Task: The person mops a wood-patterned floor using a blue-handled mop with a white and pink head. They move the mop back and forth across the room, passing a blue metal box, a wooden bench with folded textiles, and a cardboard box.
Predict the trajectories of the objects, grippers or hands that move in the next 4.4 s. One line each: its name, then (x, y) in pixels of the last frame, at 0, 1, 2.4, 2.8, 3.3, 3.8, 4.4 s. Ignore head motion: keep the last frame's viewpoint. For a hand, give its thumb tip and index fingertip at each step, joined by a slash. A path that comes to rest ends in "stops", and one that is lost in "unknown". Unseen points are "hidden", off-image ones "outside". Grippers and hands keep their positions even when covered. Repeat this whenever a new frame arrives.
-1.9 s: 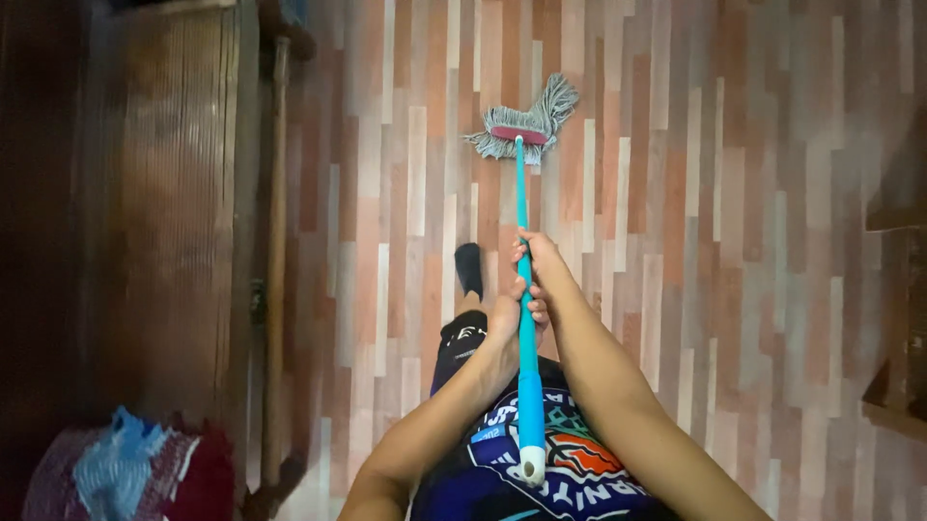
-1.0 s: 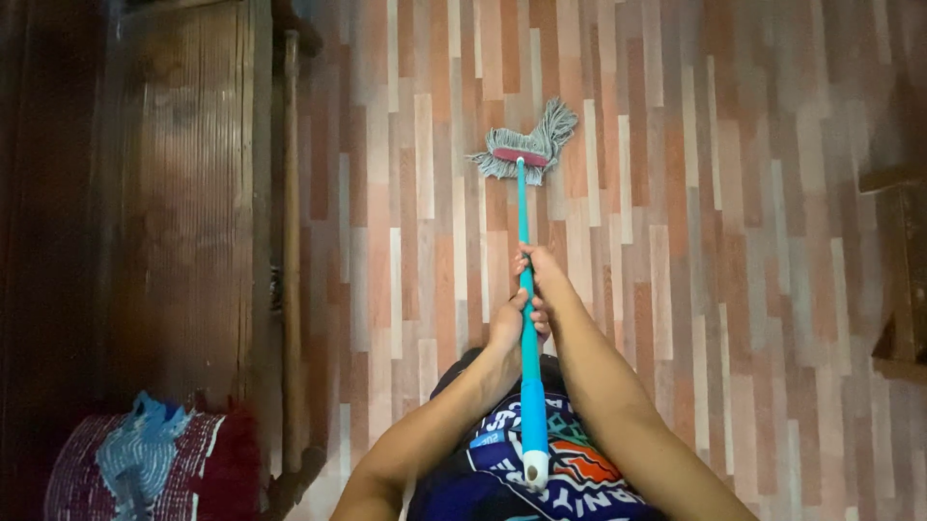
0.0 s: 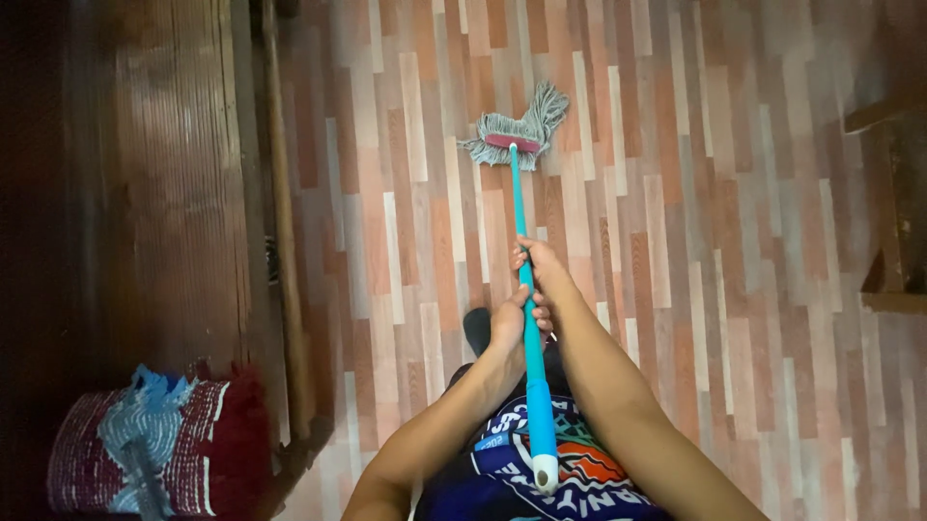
blue-handled string mop: (526, 272) (524, 268) (522, 264) (520, 271) (514, 272) (507, 277) (511, 281)
left hand: (528, 285)/(535, 294) (527, 279)/(533, 288) (522, 281)/(528, 286) (523, 283)/(529, 290) (517, 290)/(520, 290) (507, 291)/(515, 298) (507, 297)/(517, 305)
right hand: (513, 235)/(515, 245) (514, 229)/(514, 242) (510, 221)/(511, 229) (505, 235)/(510, 243) (502, 236)/(503, 244) stops

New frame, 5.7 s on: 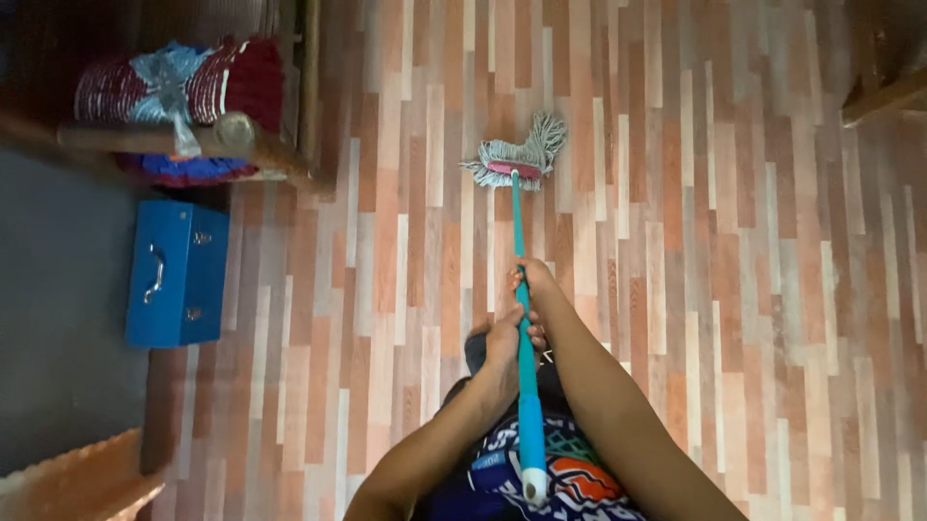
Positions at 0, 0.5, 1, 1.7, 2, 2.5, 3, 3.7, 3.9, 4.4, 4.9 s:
blue-handled string mop: (521, 292) (527, 291) (528, 291) (529, 292) (528, 292) (526, 293) (523, 295) (513, 300) (512, 298) (505, 303) (501, 318)
left hand: (524, 303)/(530, 310) (531, 301)/(538, 307) (530, 300)/(534, 305) (528, 301)/(535, 308) (529, 304)/(536, 310) (524, 303)/(533, 308) (521, 307)/(531, 312) (512, 314)/(519, 318) (512, 315)/(519, 317) (502, 316)/(513, 323) (502, 336)/(510, 338)
right hand: (512, 262)/(511, 270) (517, 261)/(519, 265) (517, 264)/(516, 268) (515, 266)/(512, 269) (516, 260)/(512, 268) (515, 262)/(517, 269) (513, 263)/(513, 272) (507, 264)/(502, 274) (505, 262)/(500, 270) (495, 267)/(491, 276) (498, 280)/(491, 289)

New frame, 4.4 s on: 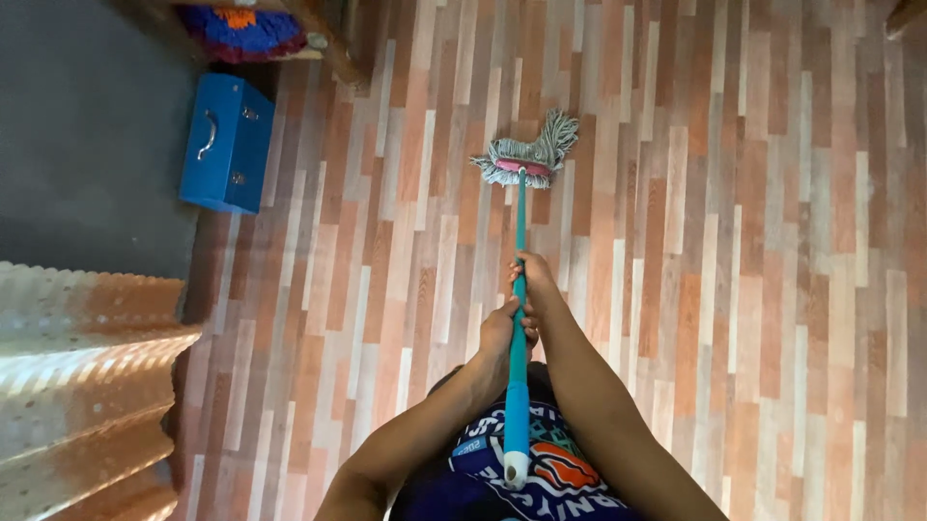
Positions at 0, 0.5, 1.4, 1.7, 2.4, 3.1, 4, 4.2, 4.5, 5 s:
blue-handled string mop: (520, 287) (515, 301) (519, 341) (517, 359) (520, 384) (520, 389) (499, 411) (492, 414) (491, 420) (498, 451)
left hand: (516, 294)/(526, 302) (515, 316)/(523, 318) (518, 353)/(526, 356) (515, 371)/(522, 373) (517, 396)/(528, 400) (518, 397)/(528, 401) (496, 417)/(506, 424) (489, 423)/(500, 428) (483, 431)/(498, 435) (495, 462)/(508, 468)
right hand: (513, 253)/(508, 262) (514, 265)/(508, 274) (516, 293)/(510, 304) (517, 312)/(507, 320) (519, 337)/(512, 350) (516, 345)/(512, 358) (496, 368)/(489, 373) (489, 374)/(481, 379) (486, 378)/(481, 383) (495, 405)/(487, 410)

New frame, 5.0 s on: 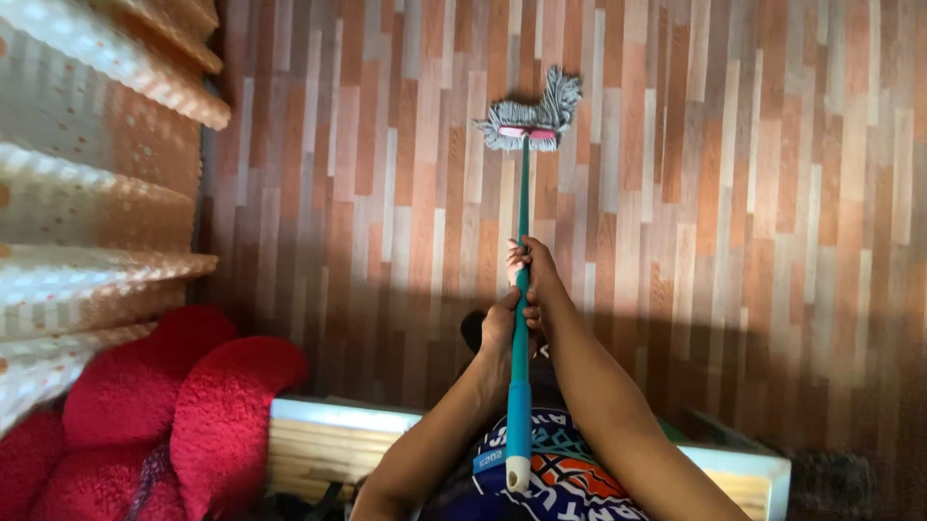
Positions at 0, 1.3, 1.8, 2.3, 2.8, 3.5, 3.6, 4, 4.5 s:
blue-handled string mop: (523, 278) (506, 294) (511, 280) (513, 263) (506, 234) (495, 202) (496, 202) (495, 195) (492, 184)
left hand: (520, 286)/(534, 291) (499, 305)/(513, 310) (511, 285)/(521, 289) (521, 263)/(536, 263) (507, 235)/(516, 239) (491, 212)/(497, 227) (491, 211)/(494, 224) (492, 204)/(495, 219) (490, 196)/(491, 213)
right hand: (521, 235)/(511, 241) (495, 239)/(490, 251) (499, 236)/(500, 248) (498, 226)/(497, 232) (500, 200)/(490, 204) (496, 152)/(480, 161) (496, 149)/(480, 158) (493, 144)/(480, 154) (493, 133)/(476, 142)

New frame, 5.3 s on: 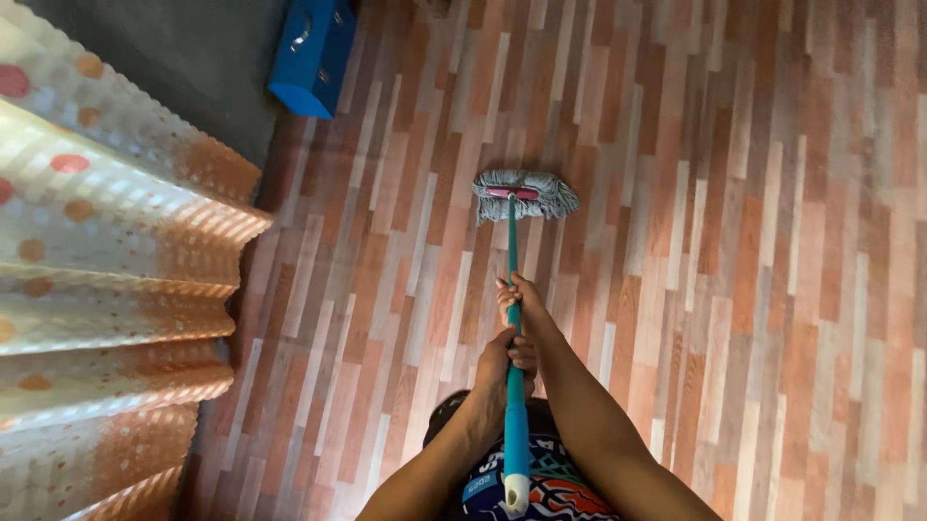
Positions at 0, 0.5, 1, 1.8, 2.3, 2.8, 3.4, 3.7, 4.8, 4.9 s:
blue-handled string mop: (514, 313) (515, 301) (519, 291) (519, 278) (521, 277) (519, 261) (521, 262) (516, 263) (527, 260) (530, 260)
left hand: (516, 331)/(519, 339) (517, 312)/(517, 324) (522, 299)/(522, 309) (520, 287)/(520, 298) (519, 287)/(521, 300) (518, 269)/(517, 278) (517, 276)/(519, 284) (506, 279)/(514, 281) (528, 270)/(526, 281) (527, 266)/(528, 279)
right hand: (511, 272)/(498, 280) (513, 258)/(501, 264) (516, 250)/(504, 254) (516, 243)/(506, 247) (518, 242)/(507, 245) (513, 228)/(513, 241) (517, 226)/(505, 230) (513, 226)/(502, 229) (520, 225)/(516, 230) (525, 223)/(515, 228)

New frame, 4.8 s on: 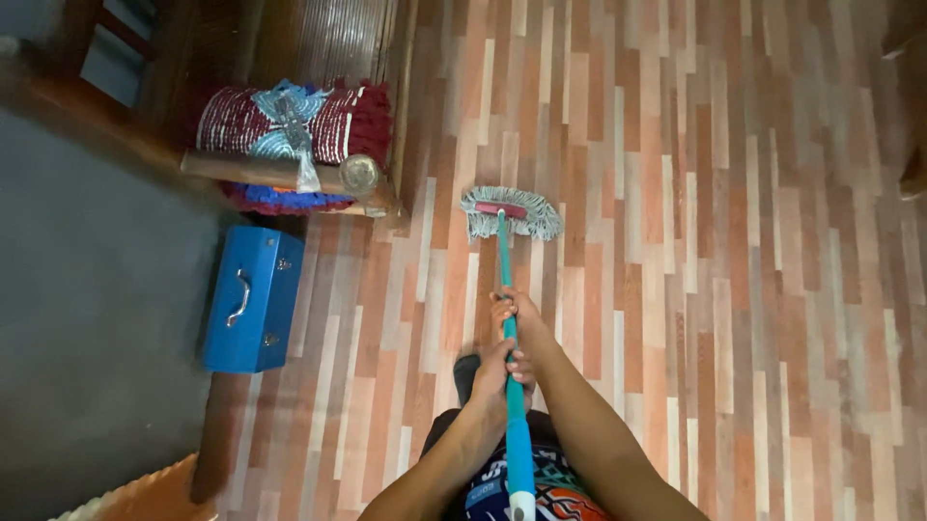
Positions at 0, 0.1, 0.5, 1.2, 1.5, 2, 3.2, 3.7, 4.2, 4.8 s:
blue-handled string mop: (510, 326) (513, 325) (516, 320) (528, 287) (526, 277) (523, 275) (528, 286) (522, 272) (522, 270) (520, 265)
left hand: (512, 339)/(512, 352) (512, 336)/(513, 350) (518, 332)/(518, 345) (531, 297)/(532, 306) (531, 283)/(531, 292) (526, 280)/(530, 289) (531, 283)/(534, 289) (528, 268)/(530, 280) stops
right hand: (498, 287)/(496, 293) (504, 285)/(494, 291) (506, 281)/(497, 285) (518, 254)/(517, 261) (515, 242)/(520, 254) (510, 242)/(503, 248) (515, 255)/(507, 264) (513, 244)/(501, 249) (510, 243)/(497, 248) (508, 235)/(501, 241)

